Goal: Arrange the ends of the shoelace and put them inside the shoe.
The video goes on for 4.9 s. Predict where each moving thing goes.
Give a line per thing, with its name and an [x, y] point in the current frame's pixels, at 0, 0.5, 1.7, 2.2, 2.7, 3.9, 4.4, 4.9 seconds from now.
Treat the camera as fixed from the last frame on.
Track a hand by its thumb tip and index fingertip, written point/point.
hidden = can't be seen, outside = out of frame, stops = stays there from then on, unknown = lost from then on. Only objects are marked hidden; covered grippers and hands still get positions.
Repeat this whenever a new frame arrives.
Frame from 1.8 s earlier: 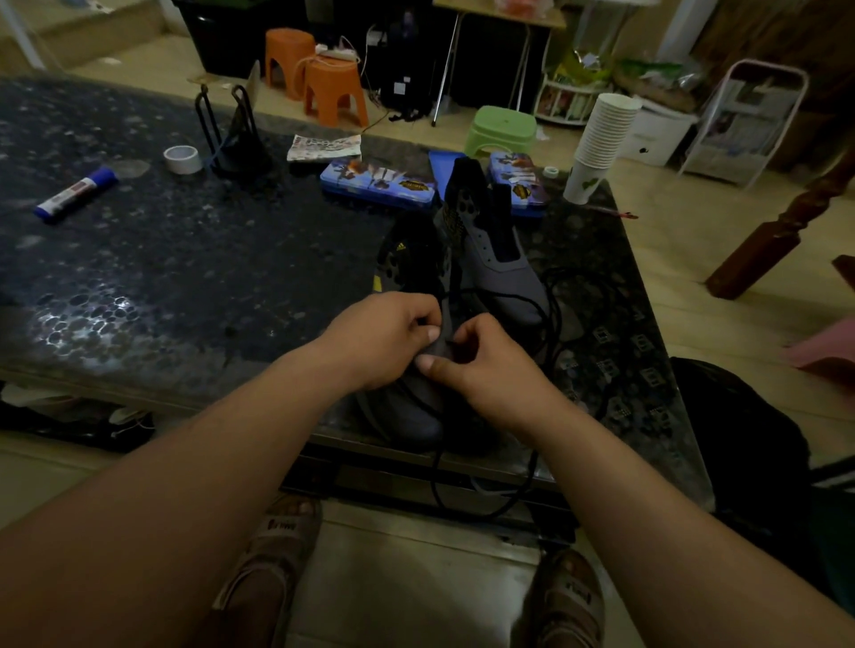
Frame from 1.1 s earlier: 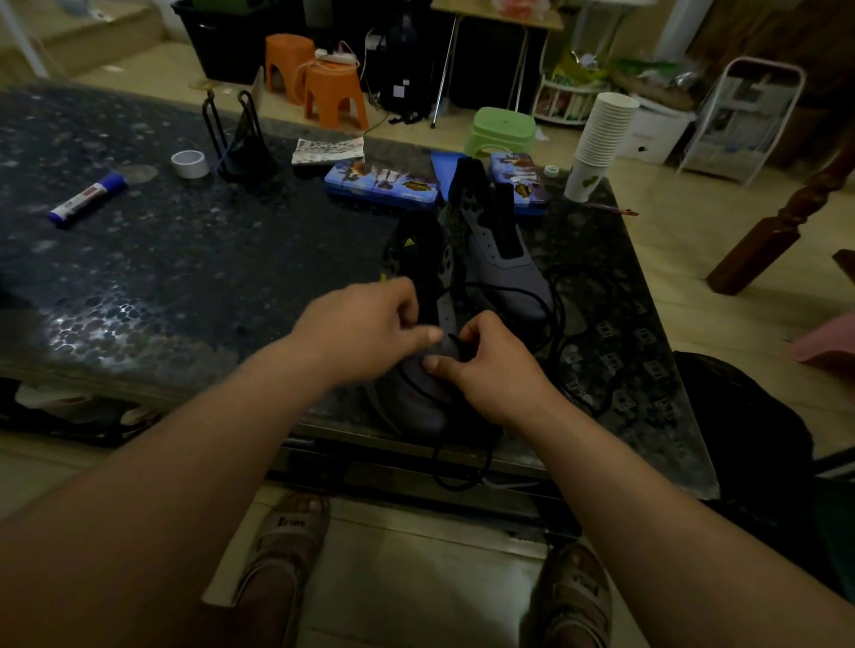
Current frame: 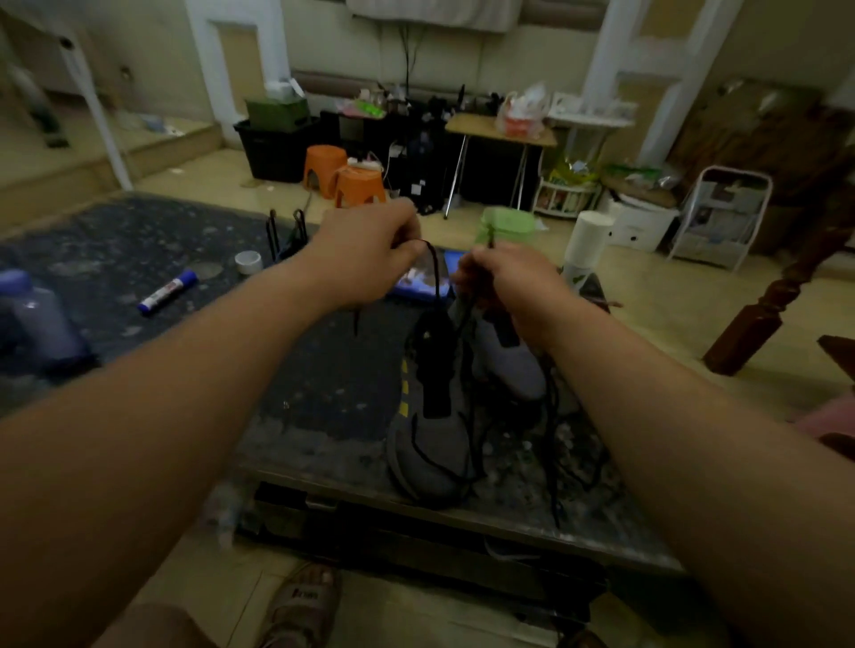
black shoelace: [454, 327] [455, 303] [462, 338] [420, 394] [464, 311] [386, 408] [466, 271] [445, 277]
left hand: [427, 241]/[412, 243] [443, 129]/[421, 156] [424, 369]/[418, 369] [411, 329]/[410, 333] [481, 206]/[469, 221] [387, 235]/[397, 245] [501, 55]/[534, 92] [458, 87]/[483, 130]
right hand: [471, 252]/[459, 259] [459, 192]/[427, 219] [501, 249]/[487, 270] [424, 388]/[420, 387] [520, 195]/[498, 224] [440, 421]/[452, 434] [510, 87]/[500, 122] [481, 57]/[479, 61]

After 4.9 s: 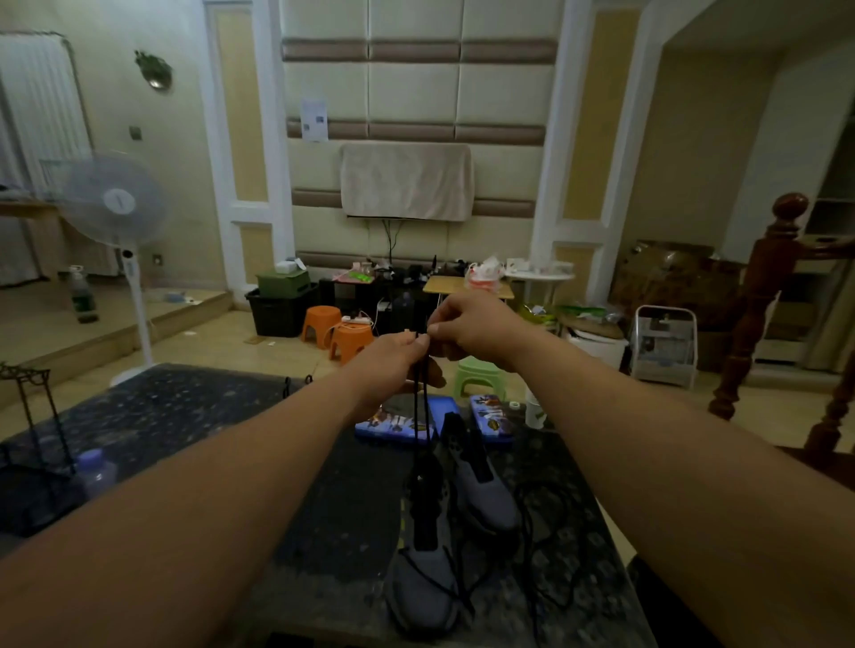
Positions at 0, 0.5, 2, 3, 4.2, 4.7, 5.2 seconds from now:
black shoelace: [423, 441] [414, 444] [417, 468] [430, 521] [404, 451] [380, 519] [385, 506]
left hand: [423, 335]/[439, 352] [408, 329]/[414, 346] [422, 582]/[398, 536] [433, 481]/[415, 500] [422, 585]/[395, 534] [418, 547]/[403, 539] [421, 526]/[423, 504]
right hand: [433, 326]/[432, 328] [410, 472]/[410, 471] [431, 439]/[433, 452] [428, 519]/[425, 527] [422, 422]/[423, 434] [439, 543]/[449, 550] [429, 520]/[430, 504]

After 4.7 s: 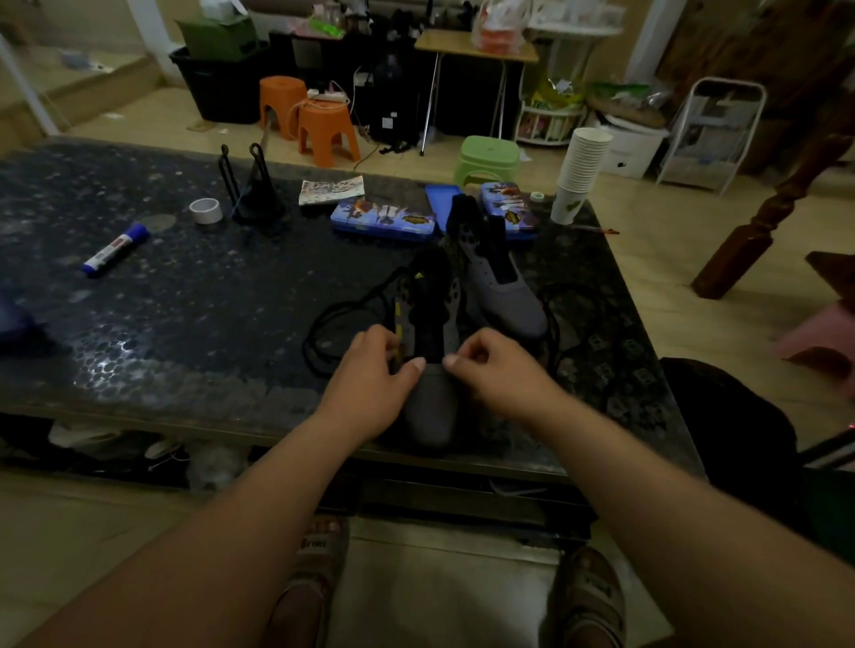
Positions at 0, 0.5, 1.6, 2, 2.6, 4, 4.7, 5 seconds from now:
black shoelace: [367, 327] [374, 312] [422, 332] [429, 310] [379, 336] [357, 357] [392, 378] [399, 371]
left hand: [421, 360]/[400, 350] [424, 336]/[427, 309] [420, 318]/[418, 315] [442, 276]/[467, 310] [220, 253]/[249, 272] [312, 300]/[332, 304] [406, 345]/[402, 361] [385, 338]/[387, 348]
right hand: [448, 355]/[462, 363] [436, 328]/[437, 309] [448, 323]/[449, 332] [462, 283]/[450, 303] [498, 332]/[498, 357] [433, 305]/[414, 309] [429, 335]/[418, 323] [436, 326]/[426, 323]

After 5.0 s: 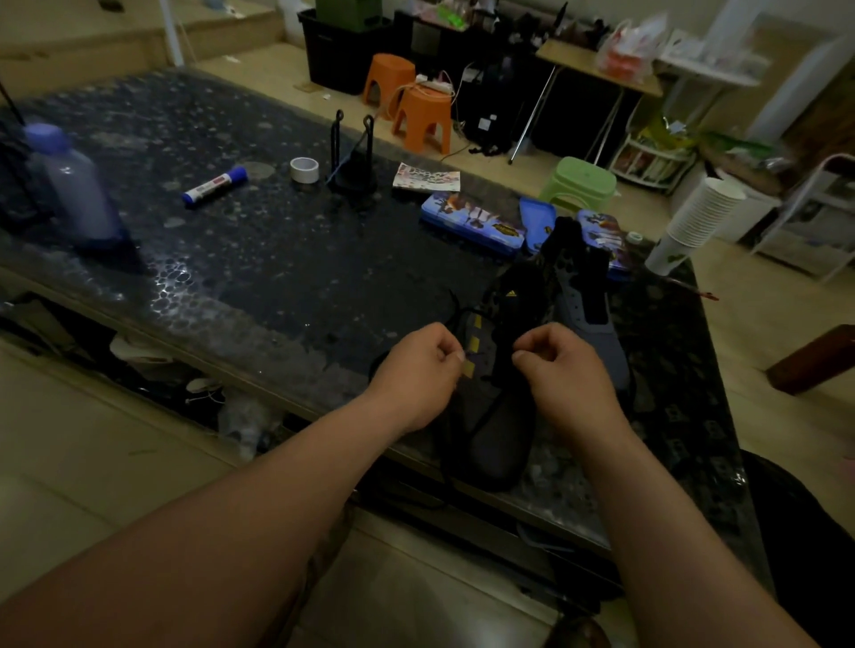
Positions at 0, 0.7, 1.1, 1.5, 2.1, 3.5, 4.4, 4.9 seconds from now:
black shoelace: [468, 387] [465, 387] [469, 392] [476, 388] [476, 385] [549, 383] [528, 379] [532, 387]
grey sneaker with yellow marks: [498, 378] [499, 379] [499, 381] [500, 377] [503, 377] [521, 379] stops
left hand: [461, 349]/[461, 360] [471, 346]/[470, 361] [477, 353]/[475, 366] [500, 392]/[472, 359] [491, 390]/[461, 380] [505, 403]/[482, 382] [497, 369]/[508, 352] [518, 335]/[491, 349]
right hand: [519, 352]/[510, 347] [515, 365]/[492, 357] [500, 364]/[487, 351] [517, 350]/[511, 361] [523, 386]/[547, 417] [665, 371]/[671, 382] [550, 402]/[553, 401] [562, 402]/[566, 444]

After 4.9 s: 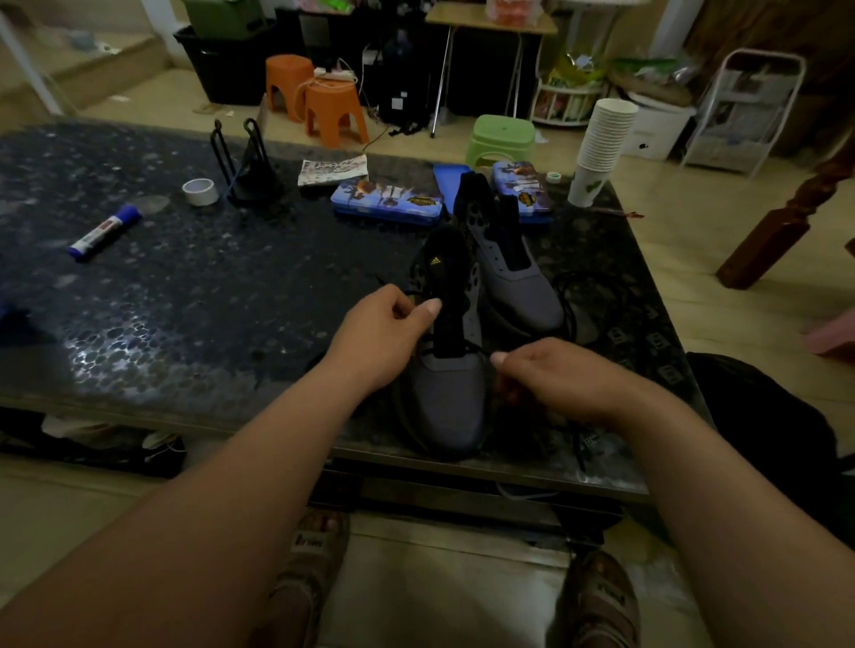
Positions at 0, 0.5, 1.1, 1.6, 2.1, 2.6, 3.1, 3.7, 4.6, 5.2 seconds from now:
black shoelace: [461, 347] [493, 327] [512, 359] [506, 366] [478, 339] [487, 357] [474, 342] [479, 352] [474, 403] [469, 397]
left hand: [434, 300]/[413, 322] [495, 305]/[490, 307] [522, 303]/[507, 320] [495, 290]/[511, 299] [400, 332]/[373, 348] [489, 292]/[495, 307] [456, 303]/[460, 328] [453, 340]/[448, 347] [453, 340]/[464, 344] [461, 335]/[467, 334]
right hand: [492, 354]/[507, 395] [506, 265]/[477, 299] [529, 256]/[506, 258] [489, 277]/[467, 274] [568, 276]/[551, 273] [488, 275]/[468, 271] [545, 296]/[527, 314] [550, 288]/[533, 290] [482, 329]/[483, 342] [481, 327]/[485, 338]

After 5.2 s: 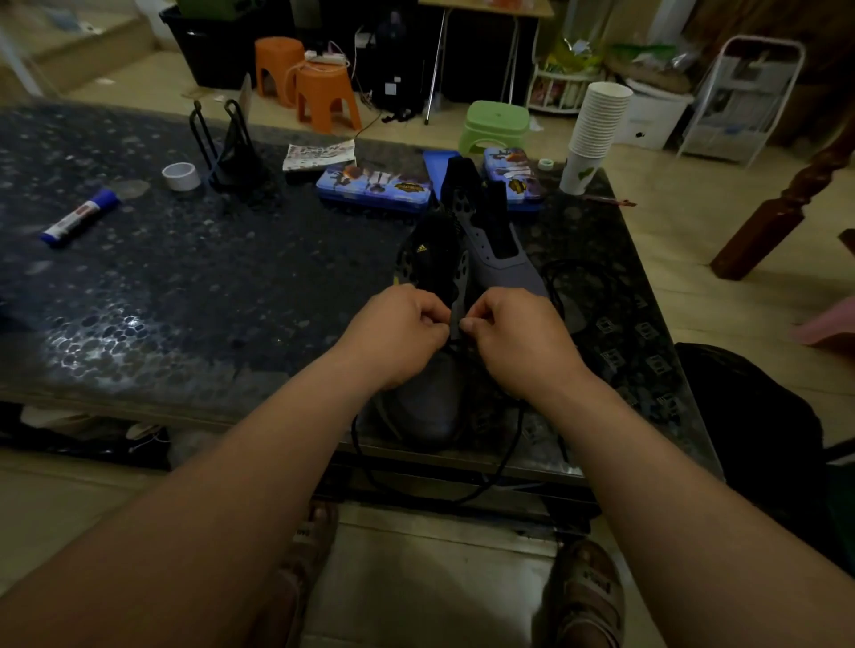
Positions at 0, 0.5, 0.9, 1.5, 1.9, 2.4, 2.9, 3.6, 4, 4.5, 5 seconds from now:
black shoelace: [452, 387] [455, 381] [456, 385] [452, 383] [406, 340] [468, 360] [452, 383] [455, 367] [440, 378] [443, 374] [458, 376]
left hand: [444, 324]/[451, 323] [447, 325]/[456, 325] [443, 313]/[443, 325] [416, 301]/[427, 308] [336, 259]/[338, 260] [441, 324]/[433, 323] [416, 302]/[410, 314] [394, 301]/[382, 324] [386, 318]/[386, 329] [392, 298]/[388, 256] [412, 318]/[417, 297]
right hand: [465, 316]/[469, 327] [470, 319]/[467, 314] [468, 335]/[469, 329] [460, 322]/[473, 320] [450, 331]/[476, 338] [484, 313]/[477, 300] [483, 318]/[472, 321] [493, 308]/[459, 317] [455, 428]/[464, 400] [492, 325]/[481, 340] [504, 287]/[473, 318]

